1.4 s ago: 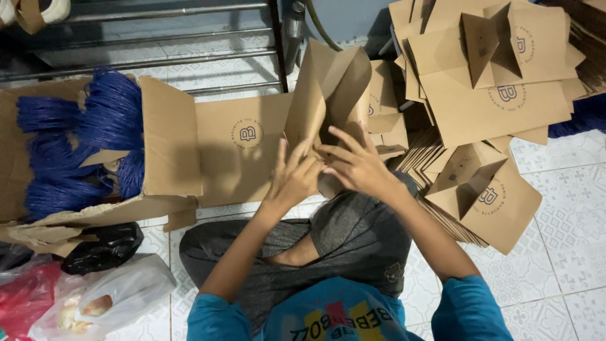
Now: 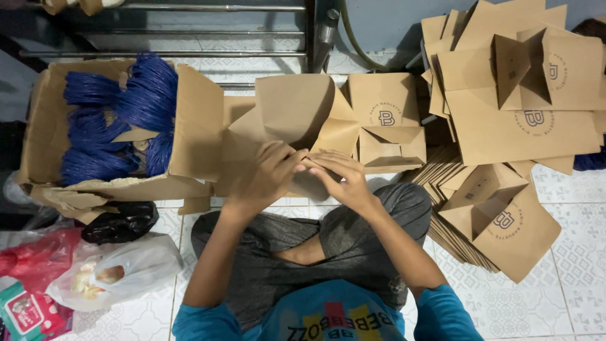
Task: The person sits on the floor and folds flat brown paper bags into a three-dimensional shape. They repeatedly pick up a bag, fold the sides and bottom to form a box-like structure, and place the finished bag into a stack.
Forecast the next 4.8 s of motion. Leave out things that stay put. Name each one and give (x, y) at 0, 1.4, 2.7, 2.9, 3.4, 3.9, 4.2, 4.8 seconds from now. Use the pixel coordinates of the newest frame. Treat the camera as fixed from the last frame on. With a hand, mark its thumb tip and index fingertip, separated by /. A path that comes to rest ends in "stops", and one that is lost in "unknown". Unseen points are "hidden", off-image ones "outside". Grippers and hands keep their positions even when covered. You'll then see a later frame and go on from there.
brown paper bag with logo: (292, 133) (334, 134) (362, 123) (361, 122) (359, 124) (364, 124) (352, 123) (331, 120)
left hand: (304, 169)/(308, 158) (313, 158)/(305, 143) (347, 158)/(342, 150) (342, 153)/(339, 152) (359, 165)/(356, 162) (335, 162)/(328, 163) (287, 135)/(290, 140) (336, 150)/(330, 148)
right hand: (310, 171)/(310, 162) (307, 188)/(311, 187) (366, 157)/(370, 156) (368, 161)/(372, 162) (371, 165)/(379, 166) (379, 164)/(380, 162) (375, 175)/(382, 153) (362, 157)/(352, 137)

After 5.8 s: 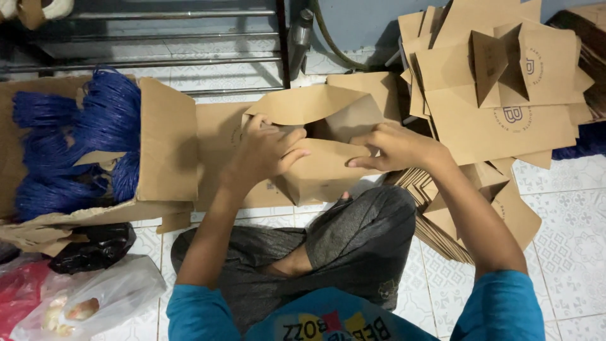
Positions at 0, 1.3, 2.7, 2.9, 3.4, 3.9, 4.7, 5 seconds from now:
brown paper bag with logo: (320, 140) (328, 142) (307, 134) (301, 134) (299, 133) (305, 134) (310, 127) (312, 126)
left hand: (306, 152)/(301, 136) (312, 184)/(310, 173) (277, 176)/(291, 166) (283, 178)/(286, 171) (292, 175)/(283, 174) (306, 174)/(283, 154) (323, 179)/(317, 161) (318, 177)/(311, 160)
right hand: (353, 167)/(352, 154) (336, 186)/(338, 173) (304, 187)/(301, 171) (291, 181)/(289, 172) (315, 186)/(312, 176) (295, 196)/(295, 188) (327, 178)/(328, 156) (332, 177)/(332, 159)

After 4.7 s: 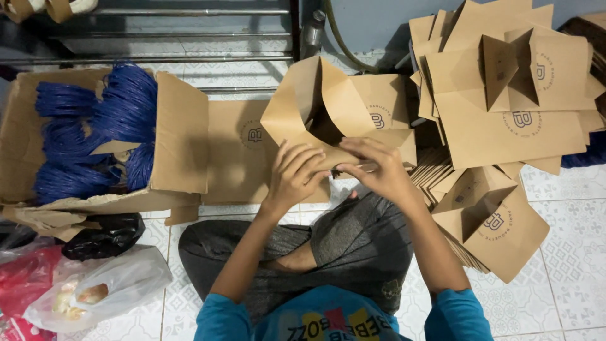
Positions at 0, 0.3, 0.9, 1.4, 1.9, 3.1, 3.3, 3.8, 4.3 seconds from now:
brown paper bag with logo: (320, 121) (322, 120) (324, 116) (331, 117) (330, 134) (300, 135) (299, 133) (293, 132) (307, 125)
left hand: (331, 173)/(326, 155) (327, 171)/(320, 154) (332, 168)/(333, 165) (313, 165)/(306, 163) (351, 202)/(350, 191) (288, 166)/(289, 161) (292, 168)/(290, 166) (282, 155)/(276, 157) (326, 184)/(303, 167)
right hand: (335, 171)/(338, 149) (341, 170)/(342, 152) (344, 170)/(345, 168) (349, 166)/(351, 165) (353, 161)/(372, 121) (297, 172)/(293, 169) (291, 168)/(289, 166) (324, 174)/(320, 169) (304, 162)/(298, 156)

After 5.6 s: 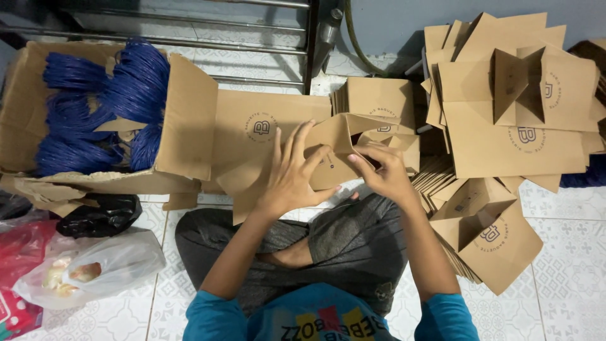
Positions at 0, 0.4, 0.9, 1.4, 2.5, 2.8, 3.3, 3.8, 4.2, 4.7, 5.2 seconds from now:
brown paper bag with logo: (312, 161) (307, 163) (306, 182) (300, 182) (282, 165) (277, 166) (274, 170) (277, 181) (277, 181) (281, 180) (281, 120)
left hand: (339, 188)/(331, 149) (326, 187)/(325, 145) (328, 175)/(334, 159) (321, 160)/(314, 160) (310, 189)/(307, 147) (308, 187)/(306, 146) (308, 192)/(301, 152) (311, 196)/(305, 149) (310, 179)/(318, 161) (317, 163)/(310, 151) (267, 159)/(253, 153)
right hand: (349, 155)/(345, 153) (341, 186)/(344, 158) (330, 172)/(334, 145) (335, 166)/(328, 163) (342, 157)/(347, 139) (323, 166)/(327, 157) (327, 168)/(323, 163) (309, 201)/(321, 178) (316, 178)/(316, 167) (325, 161)/(327, 165) (336, 146)/(342, 139)

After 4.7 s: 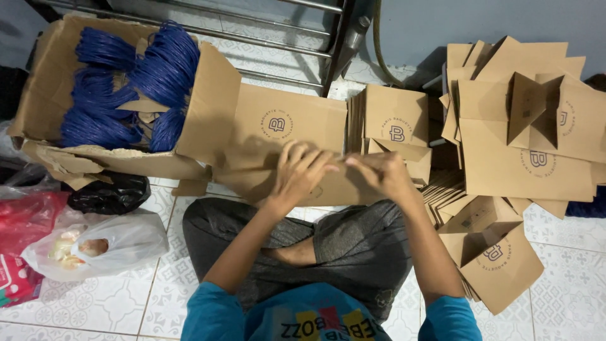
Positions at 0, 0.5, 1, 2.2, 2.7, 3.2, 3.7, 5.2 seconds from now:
brown paper bag with logo: (298, 178) (300, 119) (309, 128) (289, 144) stops
left hand: (334, 165)/(329, 152) (283, 156)/(268, 149) (286, 155)/(287, 146) (269, 206)/(280, 174) (261, 153)/(255, 141) (276, 164)/(275, 147) (276, 155)/(278, 150) (277, 174)/(275, 166)
right hand: (346, 163)/(346, 168) (351, 151)/(357, 145) (295, 187)/(288, 176) (300, 208)/(290, 175) (315, 154)/(317, 145) (304, 168)/(302, 145) (300, 151)/(299, 140) (300, 163)/(304, 153)

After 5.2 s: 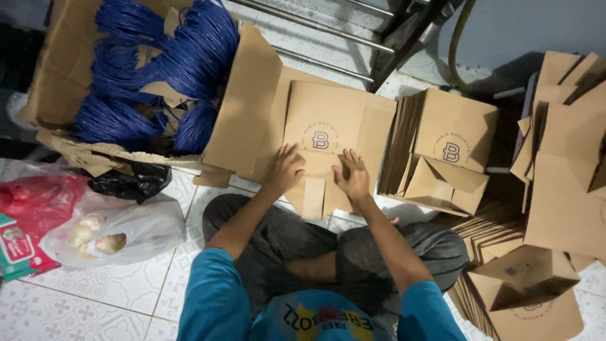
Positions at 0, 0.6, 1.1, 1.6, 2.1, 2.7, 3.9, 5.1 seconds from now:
brown paper bag with logo: (321, 146) (324, 149) (323, 140) (325, 142) (328, 141) (352, 140) (471, 147) (461, 150)
left hand: (304, 171)/(304, 162) (296, 205)/(302, 186) (300, 182)/(305, 176) (294, 188)/(302, 175) (311, 171)/(310, 161) (339, 181)/(303, 156) (424, 213)/(433, 178) (408, 196)/(416, 179)
right hand: (331, 166)/(338, 155) (332, 218)/(333, 193) (322, 194)/(341, 154) (324, 199)/(331, 157) (333, 172)/(348, 160) (370, 189)/(398, 157) (471, 191)/(507, 175) (457, 213)/(472, 190)

